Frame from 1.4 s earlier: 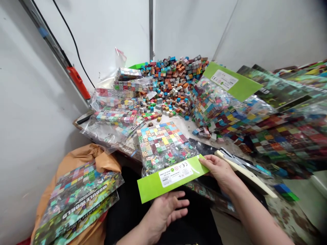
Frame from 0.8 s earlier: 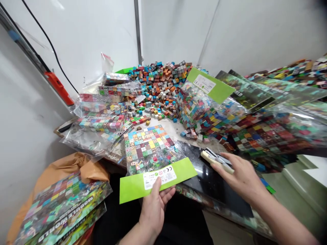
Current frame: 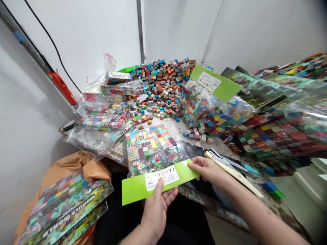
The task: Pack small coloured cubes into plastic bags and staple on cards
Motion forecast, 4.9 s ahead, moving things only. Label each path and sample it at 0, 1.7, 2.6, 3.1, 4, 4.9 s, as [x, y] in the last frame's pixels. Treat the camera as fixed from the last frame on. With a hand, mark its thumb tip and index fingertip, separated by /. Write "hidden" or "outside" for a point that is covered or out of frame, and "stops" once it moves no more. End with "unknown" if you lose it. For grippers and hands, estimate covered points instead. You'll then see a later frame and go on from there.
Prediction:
cream long-arm stapler: [234, 173] hidden [228, 209] [213, 195] [208, 191] [208, 193]
left hand: [164, 179]/[161, 174] [170, 178]/[166, 174] stops

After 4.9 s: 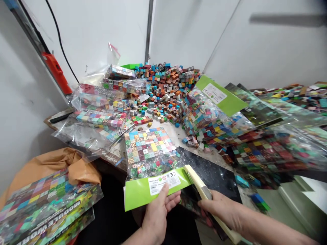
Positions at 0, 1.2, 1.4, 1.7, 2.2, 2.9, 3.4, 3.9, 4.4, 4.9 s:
cream long-arm stapler: [210, 204] [222, 237] [207, 237] [196, 234] [189, 229] [178, 223] [177, 221] [175, 218] [179, 223] [172, 239]
left hand: [170, 184]/[167, 181] [168, 185]/[166, 181] [168, 186]/[168, 181] [141, 189]/[145, 184] [141, 189]/[141, 185] [140, 190]/[140, 185] [140, 191]/[141, 187] [140, 191]/[140, 187] [140, 192]/[140, 189] [128, 192]/[132, 190]
right hand: [200, 203]/[202, 208] outside outside outside [182, 244]/outside [166, 222]/[170, 228] [161, 216]/[164, 228] [164, 222]/[168, 235] [168, 227]/[171, 230] outside

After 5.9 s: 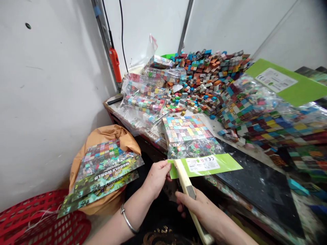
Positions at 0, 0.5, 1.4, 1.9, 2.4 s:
cream long-arm stapler: [190, 196] [187, 194] [186, 191] [204, 205] [285, 183]
left hand: [174, 163]/[179, 166] [174, 164]/[177, 169] [183, 167]/[182, 170] [173, 161]/[180, 164] [182, 165]/[183, 166]
right hand: [176, 191]/[177, 195] [176, 193]/[176, 193] [178, 197]/[179, 195] [199, 216]/[199, 212] [272, 182]/[281, 178]

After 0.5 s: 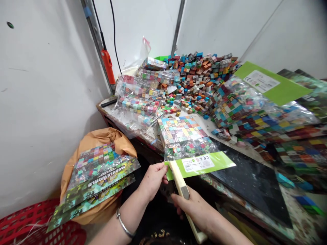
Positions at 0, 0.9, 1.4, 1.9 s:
cream long-arm stapler: [184, 195] [183, 192] [201, 205] [274, 178]
left hand: [170, 165]/[174, 170] [180, 168]/[179, 171] [169, 163]/[177, 165] [178, 166]/[179, 167]
right hand: [173, 195]/[174, 195] [176, 198]/[176, 196] [196, 216]/[197, 212] [262, 177]/[270, 173]

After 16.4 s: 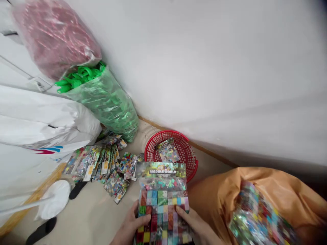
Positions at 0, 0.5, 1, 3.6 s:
Module World packet of cubes: [162, 203] [165, 169] [166, 149] hidden
left hand: [149, 213]/[151, 197] [154, 176]/[154, 172] [153, 181]/[152, 179] [150, 172]/[150, 170]
right hand: [178, 206]/[175, 200] [172, 170]/[174, 167] [177, 155]/[178, 154] unknown

